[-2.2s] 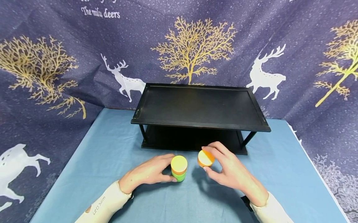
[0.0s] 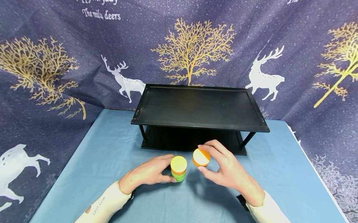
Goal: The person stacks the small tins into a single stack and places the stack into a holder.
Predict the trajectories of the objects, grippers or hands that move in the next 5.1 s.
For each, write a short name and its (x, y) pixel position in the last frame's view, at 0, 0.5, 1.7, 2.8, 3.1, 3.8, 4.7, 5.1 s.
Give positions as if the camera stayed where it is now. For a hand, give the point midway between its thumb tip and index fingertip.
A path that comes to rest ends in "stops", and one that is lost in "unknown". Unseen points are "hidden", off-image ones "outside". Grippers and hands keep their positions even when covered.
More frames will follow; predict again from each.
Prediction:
orange cup with yellow inside: (201, 157) (200, 157) (195, 157) (190, 157) (188, 157) (185, 158) (182, 158) (181, 159)
right hand: (198, 158) (197, 158) (192, 158) (186, 159) (185, 159) (182, 160) (179, 160) (178, 161)

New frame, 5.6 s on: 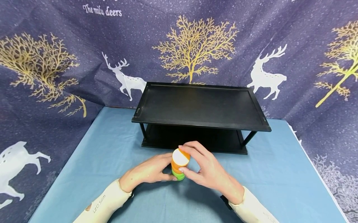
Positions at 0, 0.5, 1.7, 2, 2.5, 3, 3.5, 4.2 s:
right hand: (178, 160) (178, 161) (177, 161) (178, 160) (179, 160) (179, 161) (180, 164) (180, 168)

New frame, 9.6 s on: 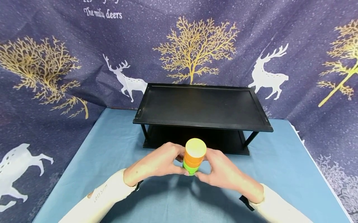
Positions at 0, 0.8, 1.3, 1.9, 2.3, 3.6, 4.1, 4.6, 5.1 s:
orange cup with yellow inside: (196, 150) (200, 142) (203, 136) (205, 127) (207, 118) (211, 91) (211, 85) stops
green egg cup with nested orange cup: (192, 166) (195, 160) (198, 154) (200, 147) (201, 140) (205, 115) (205, 110) (206, 107) (205, 107)
left hand: (190, 169) (194, 164) (196, 160) (198, 152) (199, 144) (202, 120) (202, 114) (202, 112) (202, 111)
right hand: (192, 168) (196, 162) (198, 157) (200, 150) (202, 143) (206, 119) (206, 112) (207, 109) (206, 109)

